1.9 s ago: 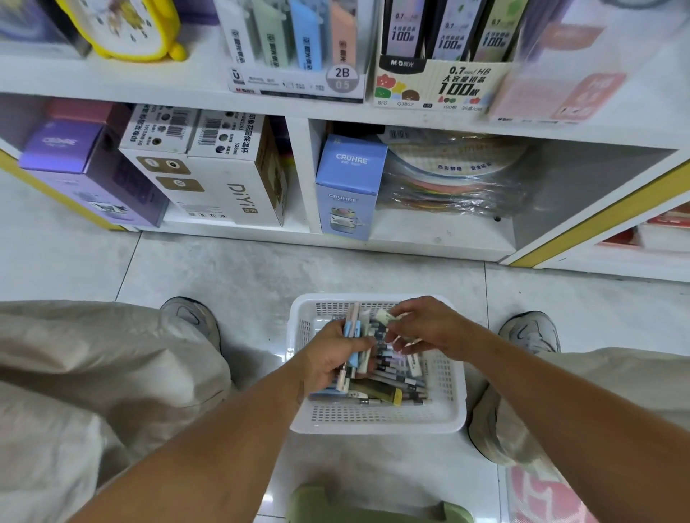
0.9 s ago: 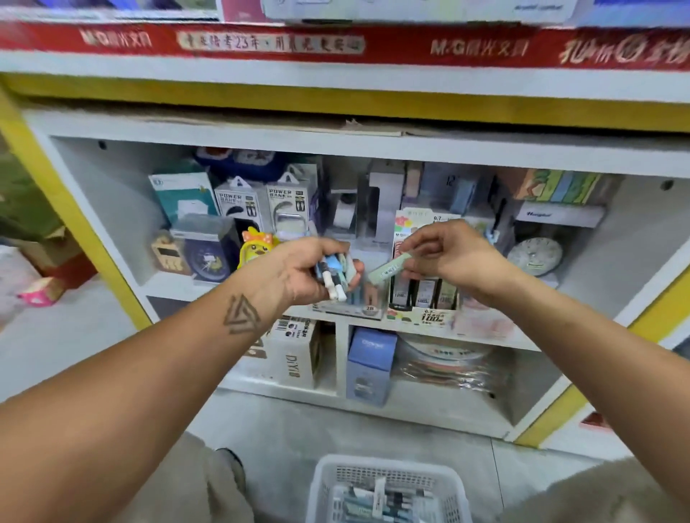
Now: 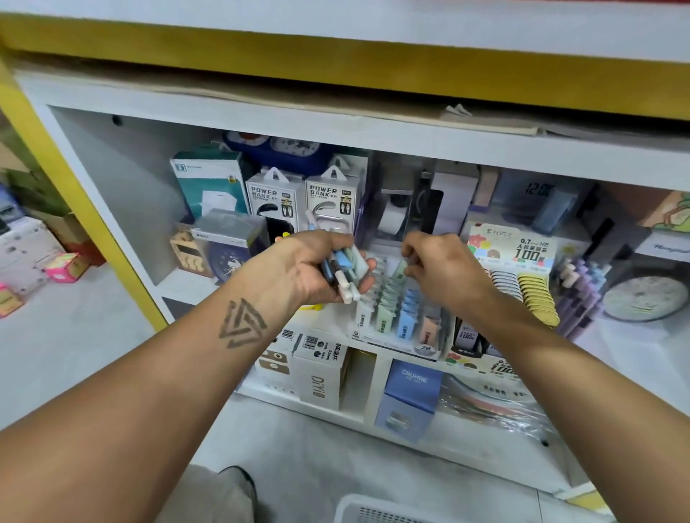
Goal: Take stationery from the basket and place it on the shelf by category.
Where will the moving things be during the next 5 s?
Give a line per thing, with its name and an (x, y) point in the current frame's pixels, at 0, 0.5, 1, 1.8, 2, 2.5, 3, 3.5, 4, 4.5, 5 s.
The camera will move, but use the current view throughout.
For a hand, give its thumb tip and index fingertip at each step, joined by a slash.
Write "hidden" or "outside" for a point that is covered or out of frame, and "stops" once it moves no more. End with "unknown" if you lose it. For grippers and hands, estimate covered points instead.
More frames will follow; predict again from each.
bunch of pastel pens and lead cases: (344, 272) (361, 271) (378, 283) (344, 273) (342, 277) (346, 275) (371, 269) (362, 271) (349, 271) (371, 266) (358, 275)
white lead case: (358, 260) (381, 257) (428, 259) (395, 245) (385, 253) (382, 258) hidden hidden hidden hidden hidden
pale green lead case: hidden hidden hidden hidden hidden hidden (408, 254) (423, 246) (401, 271) hidden hidden
left hand: (357, 244)/(362, 253) (379, 254)/(387, 257) (396, 262)/(402, 267) (360, 255)/(365, 259) (358, 259)/(363, 263) (365, 256)/(374, 261) (394, 258)/(403, 263) (382, 252)/(390, 260) (366, 258)/(379, 259) (397, 263)/(403, 259) (366, 263)/(376, 263)
right hand: (418, 266)/(407, 261) (404, 246)/(392, 239) (438, 244)/(437, 236) (413, 236)/(405, 232) (404, 248)/(392, 243) (400, 261)/(380, 252) (414, 237)/(410, 233) (435, 237)/(427, 229) (416, 265)/(402, 262) (388, 237)/(387, 244) (437, 234)/(432, 230)

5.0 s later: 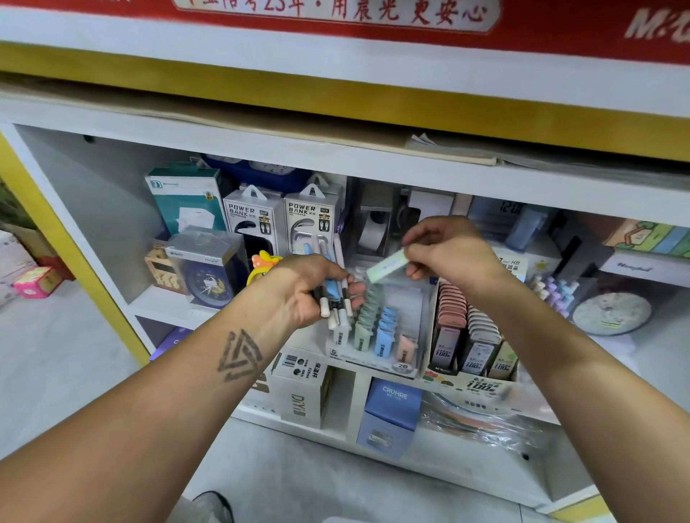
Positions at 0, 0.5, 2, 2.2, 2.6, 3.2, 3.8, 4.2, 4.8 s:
bunch of pastel pens and lead cases: (334, 293) (330, 296) (328, 293) (327, 293) (328, 294) (350, 294) (416, 304) (481, 324) (500, 325)
pale green lead case: (388, 265) (387, 278) (376, 279) (378, 279) (378, 285) hidden hidden hidden hidden
pale pink pen: hidden hidden (339, 277) (340, 277) (339, 278) (393, 261) (492, 281) (581, 306) (549, 333)
blue lead case: hidden hidden hidden hidden hidden (352, 290) (421, 295) (486, 317) (516, 314)
left hand: (342, 282)/(352, 282) (339, 286)/(347, 285) (339, 289)/(347, 290) (340, 289)/(348, 290) (341, 289)/(349, 290) (369, 287)/(382, 287) (454, 300)/(455, 298) (509, 317)/(511, 313) (529, 317)/(531, 315)
right hand: (412, 253)/(406, 249) (397, 261)/(396, 262) (386, 270)/(383, 275) (391, 270)/(389, 276) (389, 281)/(378, 279) (389, 250)/(384, 255) (537, 273)/(534, 265) (605, 268)/(594, 247) (556, 307)/(564, 303)

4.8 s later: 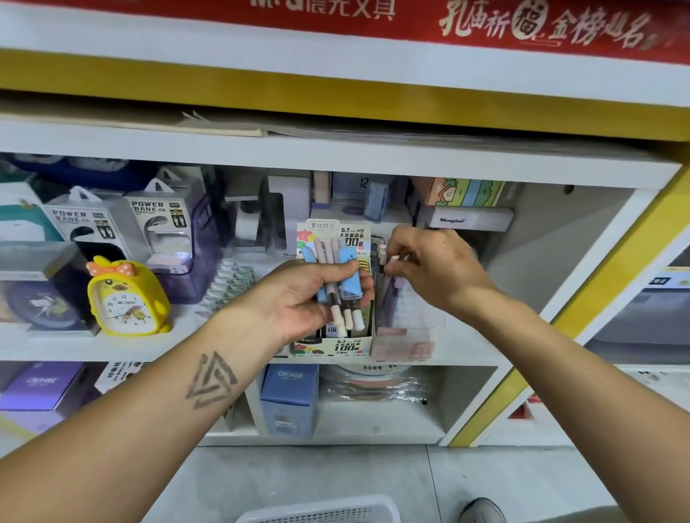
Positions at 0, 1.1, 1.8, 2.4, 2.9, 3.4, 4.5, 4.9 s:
bunch of pastel pens and lead cases: (337, 286) (223, 280) (199, 288) (196, 290) (216, 300) (215, 304) (194, 282) (205, 287)
blue lead case: (349, 274) (269, 247) (267, 271) (255, 290) hidden hidden hidden hidden
blue lead case: hidden hidden hidden hidden (204, 273) (257, 241) (248, 261) (263, 270)
left hand: (358, 274)/(362, 272) (246, 257)/(253, 264) (205, 273)/(217, 275) (209, 278)/(224, 278) (236, 301)/(251, 286) (229, 299)/(243, 291) (208, 249)/(208, 255) (210, 274)/(222, 272)
right hand: (387, 262)/(392, 257) (291, 246)/(288, 244) (276, 257)/(268, 249) (267, 276)/(263, 282) (215, 261)/(198, 235) (251, 223)/(235, 211) (242, 268)/(234, 232) (265, 257)/(259, 254)

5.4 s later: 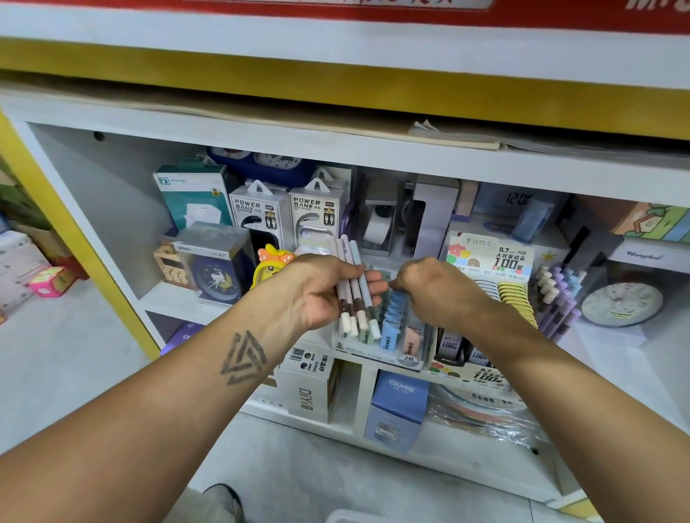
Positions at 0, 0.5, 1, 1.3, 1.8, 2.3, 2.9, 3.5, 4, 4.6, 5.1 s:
bunch of pastel pens and lead cases: (356, 288) (392, 268) (495, 296) (520, 311) (513, 311) (525, 308) (471, 291) (493, 312) (500, 301) (499, 298) hidden
pale lavender pen: (365, 291) (422, 245) (642, 300) (608, 308) (589, 311) hidden hidden hidden hidden hidden hidden
pale pink pen: hidden hidden hidden (530, 306) (523, 310) (540, 307) (552, 270) (581, 300) (561, 322) (562, 328) hidden
pale pink pen: hidden hidden hidden hidden hidden hidden hidden (498, 313) (507, 305) (508, 304) (554, 272)
pale pink pen: hidden hidden hidden hidden hidden hidden hidden (487, 310) (490, 302) (491, 299) (486, 291)
left hand: (364, 276)/(377, 278) (409, 253)/(422, 251) (517, 287)/(524, 283) (544, 301)/(544, 299) (537, 305)/(537, 301) (546, 306)/(548, 296) (490, 275)/(494, 270) (520, 296)/(514, 295) (513, 286)/(510, 283) (515, 285)/(512, 276) (501, 274)/(501, 271)
right hand: (415, 291)/(397, 284) (467, 268)/(462, 260) (673, 257)/(672, 243) (621, 286)/(635, 281) (601, 293)/(614, 295) (571, 271)/(570, 270) (624, 264)/(613, 249) (619, 253)/(611, 241) (566, 295)/(559, 288) (556, 294)/(557, 299) (616, 278)/(614, 267)

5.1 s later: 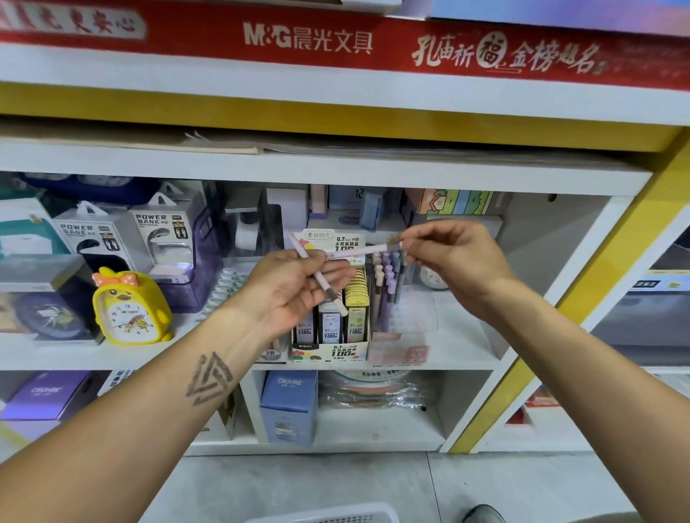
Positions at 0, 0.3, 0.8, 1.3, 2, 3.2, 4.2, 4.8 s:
pale pink pen: (364, 250) (394, 276) (381, 306) hidden hidden hidden hidden hidden
pale pink pen: (319, 276) (311, 281) (333, 271) (370, 249) (389, 304) hidden hidden hidden
left hand: (325, 259)/(331, 257) (317, 255)/(332, 263) (337, 249)/(347, 252) (343, 260)/(341, 257) (355, 310)/(365, 279) outside outside outside
right hand: (406, 248)/(403, 239) (415, 234)/(418, 226) (377, 288)/(377, 286) (398, 255)/(394, 234) (388, 290)/(385, 286) outside outside outside

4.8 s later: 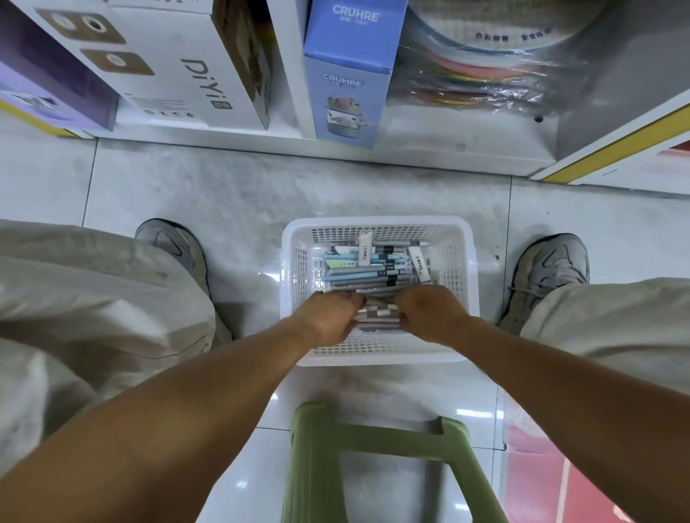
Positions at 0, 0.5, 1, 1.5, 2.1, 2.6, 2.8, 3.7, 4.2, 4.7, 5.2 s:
yellow-capped lead box: (395, 301) (411, 293) (403, 263) (409, 265) (405, 266) (406, 261) (414, 279) (446, 252) outside outside hidden
bunch of grey and white pens and lead cases: hidden hidden hidden (375, 273) (381, 282) (384, 282) (386, 284) (399, 224) hidden hidden hidden
left hand: (353, 321)/(360, 301) (375, 316)/(388, 301) (378, 314)/(386, 312) (352, 283)/(355, 269) (355, 288)/(368, 269) (349, 286)/(372, 260) (374, 294)/(392, 253) (409, 256)/(422, 233) unknown
right hand: (404, 314)/(409, 314) (440, 281)/(428, 273) (426, 270)/(427, 267) (424, 278)/(422, 276) (416, 290)/(417, 290) (417, 290)/(419, 289) (410, 293)/(412, 288) (462, 239)/(460, 230) unknown

